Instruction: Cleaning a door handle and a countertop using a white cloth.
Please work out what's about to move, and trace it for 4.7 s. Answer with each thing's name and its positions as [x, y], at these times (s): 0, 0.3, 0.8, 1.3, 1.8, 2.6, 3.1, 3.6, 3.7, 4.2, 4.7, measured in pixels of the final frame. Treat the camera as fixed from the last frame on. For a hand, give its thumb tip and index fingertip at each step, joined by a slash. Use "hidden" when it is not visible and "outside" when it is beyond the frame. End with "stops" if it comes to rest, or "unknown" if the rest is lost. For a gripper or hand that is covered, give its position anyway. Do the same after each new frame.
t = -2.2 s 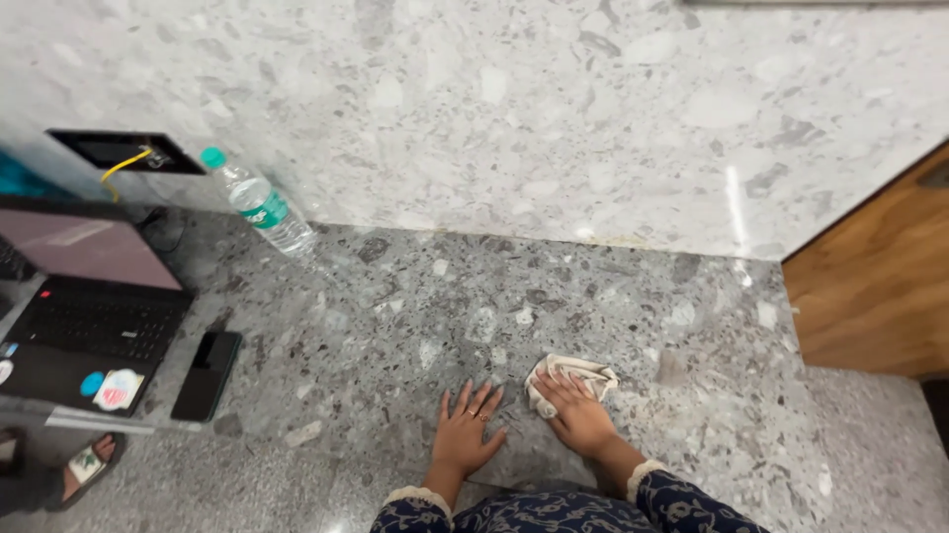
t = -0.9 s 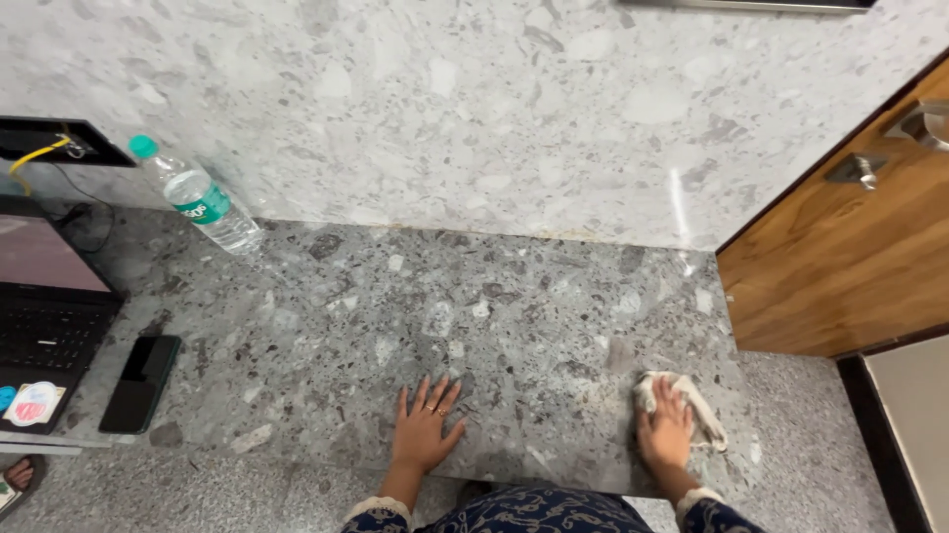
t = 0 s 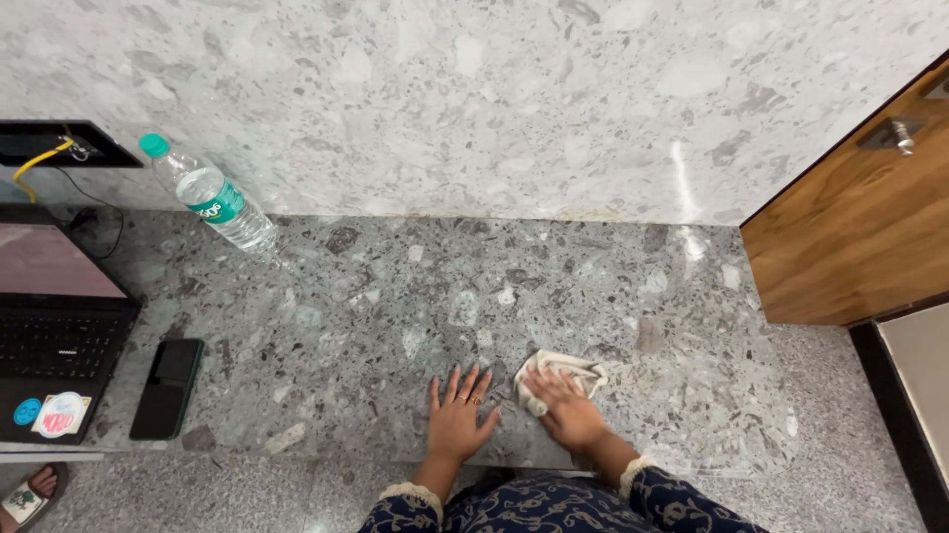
white cloth: [558, 379] [627, 350] [662, 397] [681, 360] [731, 394] [776, 294] [674, 253] [606, 287] [647, 255] [606, 283] [657, 255]
left hand: [498, 409]/[487, 372] [498, 408]/[489, 371] [497, 409]/[489, 371] [492, 396]/[486, 366] [492, 386]/[467, 365] [491, 384]/[456, 380] [500, 387]/[463, 382] [493, 387]/[456, 380] stops
right hand: [532, 404]/[522, 374] [597, 355]/[595, 347] [627, 411]/[634, 384] [659, 377]/[648, 352] [709, 416]/[691, 394] [743, 311]/[749, 278] [647, 262]/[657, 235] [590, 301]/[583, 308] [635, 270]/[631, 245] [590, 312]/[577, 286] [634, 269]/[633, 246]

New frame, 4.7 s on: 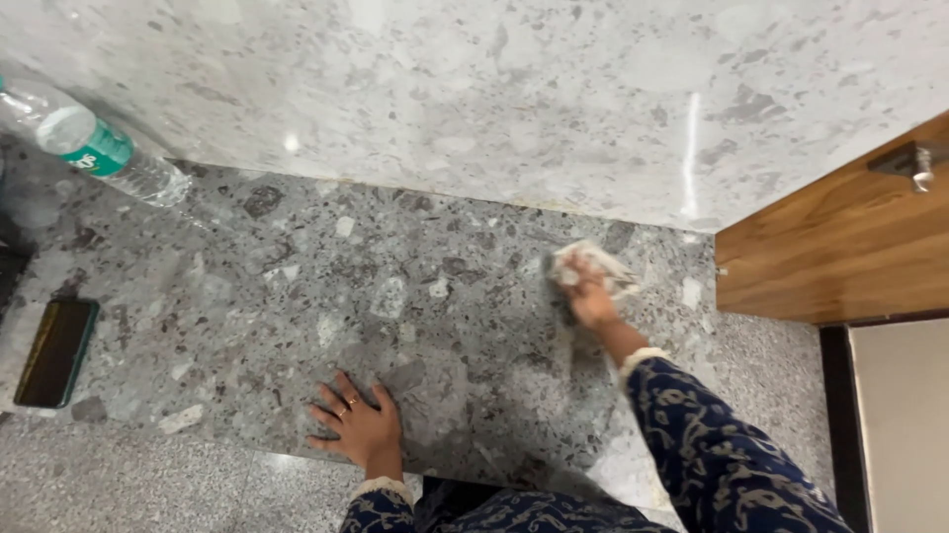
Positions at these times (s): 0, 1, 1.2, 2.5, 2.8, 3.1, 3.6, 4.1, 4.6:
white cloth: [590, 268] [550, 301] [542, 315] [638, 270] [512, 421] [464, 360] [454, 251] [353, 319] [433, 313]
left hand: [377, 387]/[339, 378] [379, 393]/[341, 380] [381, 395]/[341, 382] [382, 392]/[344, 382] [383, 399]/[343, 387] [392, 408]/[366, 376] [338, 401]/[322, 361] [325, 391]/[302, 354] [324, 323]/[310, 290]
right hand: [562, 280]/[569, 252] [538, 319]/[530, 309] [535, 338]/[514, 323] [604, 284]/[609, 255] [514, 468]/[492, 451] [460, 403]/[434, 378] [420, 271]/[422, 239] [337, 358]/[325, 325] [410, 346]/[412, 316]

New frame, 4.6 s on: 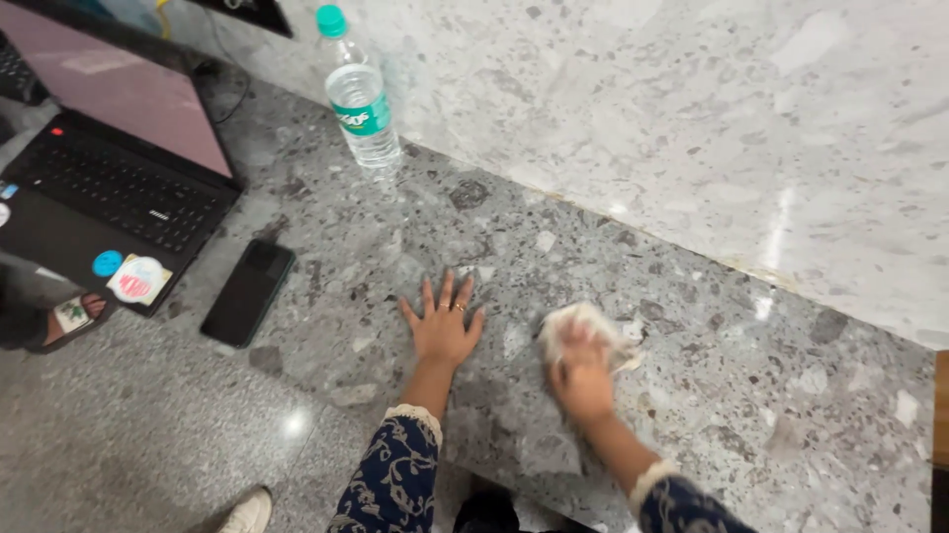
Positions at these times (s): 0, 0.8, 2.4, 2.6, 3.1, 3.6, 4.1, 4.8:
white cloth: [587, 335] [565, 252] [549, 269] [529, 288] [847, 368] [589, 367] [879, 466] [919, 398]
left hand: [478, 317]/[469, 282] [478, 297]/[444, 265] [463, 302]/[459, 261] [457, 298]/[457, 259] [460, 294]/[455, 261] [464, 301]/[458, 262] [493, 317]/[500, 286] [530, 347]/[528, 314]
right hand: [555, 362]/[562, 332] [537, 267]/[545, 240] [520, 289]/[517, 277] [522, 316]/[513, 300] [805, 372]/[827, 348] [567, 408]/[555, 371] [826, 447]/[846, 427] [862, 391]/[894, 369]

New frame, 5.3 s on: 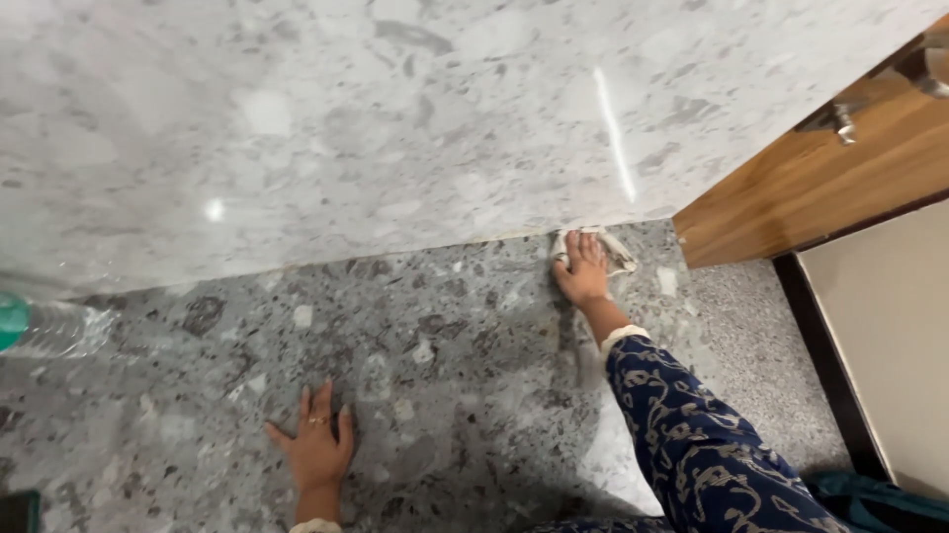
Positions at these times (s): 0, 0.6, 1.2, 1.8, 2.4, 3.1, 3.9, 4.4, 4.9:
white cloth: [592, 250] [406, 375] [641, 309] [395, 433] [572, 399] [534, 393] [530, 395] [528, 396] [529, 406]
left hand: [347, 412]/[328, 385] [333, 418]/[316, 390] [334, 416]/[323, 387] [330, 412]/[322, 383] [327, 416]/[319, 387] [331, 414]/[321, 386] [327, 414]/[319, 387] [325, 418]/[316, 391] [327, 428]/[317, 400]
right hand: [556, 263]/[570, 232] [401, 430]/[382, 394] [596, 313]/[617, 287] [386, 494]/[361, 450] [533, 414]/[551, 379] [495, 423]/[506, 382] [493, 429]/[500, 386] [491, 428]/[496, 385] [493, 439]/[498, 395]

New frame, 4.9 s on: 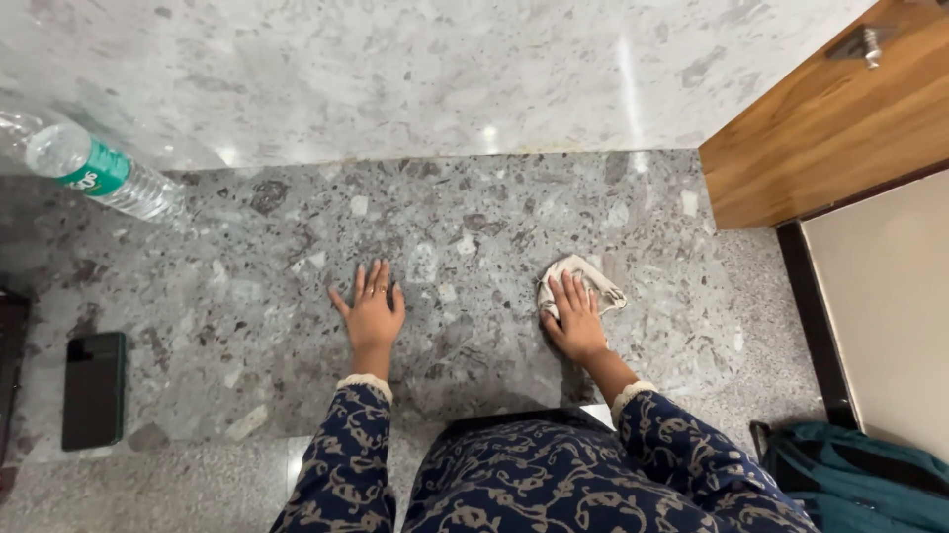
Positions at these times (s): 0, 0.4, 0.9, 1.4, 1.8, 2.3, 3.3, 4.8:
white cloth: [578, 287] [575, 285] [604, 265] [663, 237] [522, 237] [639, 240] [554, 269] [669, 220]
left hand: [394, 288]/[386, 264] [392, 291]/[381, 268] [393, 292]/[383, 269] [396, 294]/[384, 270] [396, 299]/[386, 274] [397, 293]/[387, 266] [473, 309]/[402, 292] [467, 374]/[412, 308]
right hand: [542, 315]/[549, 277] [540, 315]/[546, 277] [573, 296]/[577, 260] [623, 249]/[643, 221] [509, 277]/[503, 235] [611, 283]/[607, 242] [550, 312]/[530, 280] [636, 231]/[642, 209]

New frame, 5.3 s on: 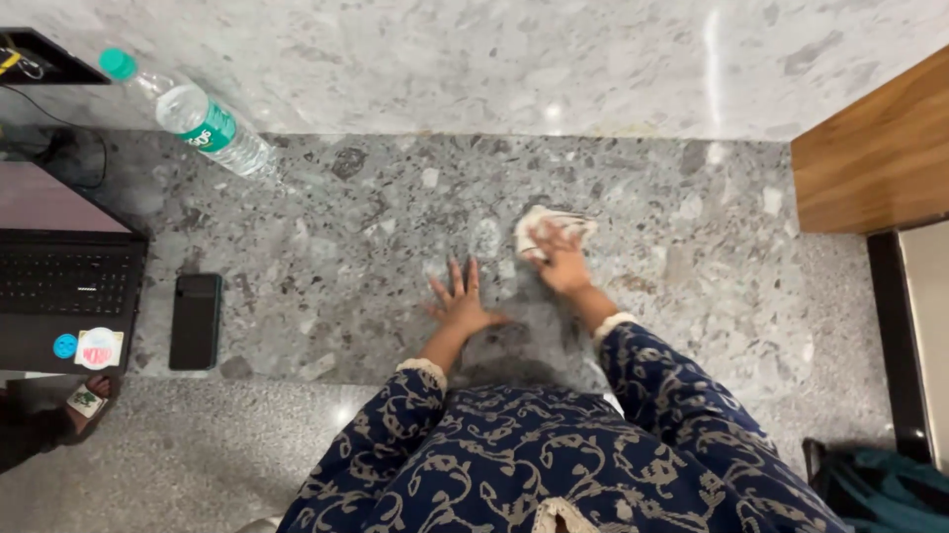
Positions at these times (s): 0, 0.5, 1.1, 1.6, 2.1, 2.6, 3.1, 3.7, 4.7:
white cloth: [552, 231] [650, 263] [546, 216] [522, 233] [624, 239] [490, 242] [551, 275] [656, 340] [569, 257]
left hand: [509, 320]/[469, 254] [398, 293]/[386, 259] [390, 291]/[383, 262] [384, 292]/[379, 264] [384, 290]/[380, 263] [388, 287]/[382, 259] [376, 282]/[372, 257] [400, 297]/[376, 281] [510, 373]/[501, 342]
right hand: [528, 260]/[529, 232] [611, 283]/[624, 254] [510, 234]/[521, 208] [492, 263]/[501, 230] [588, 238]/[611, 222] [465, 273]/[468, 239] [526, 304]/[525, 274] [628, 369]/[634, 333] [548, 293]/[549, 256]

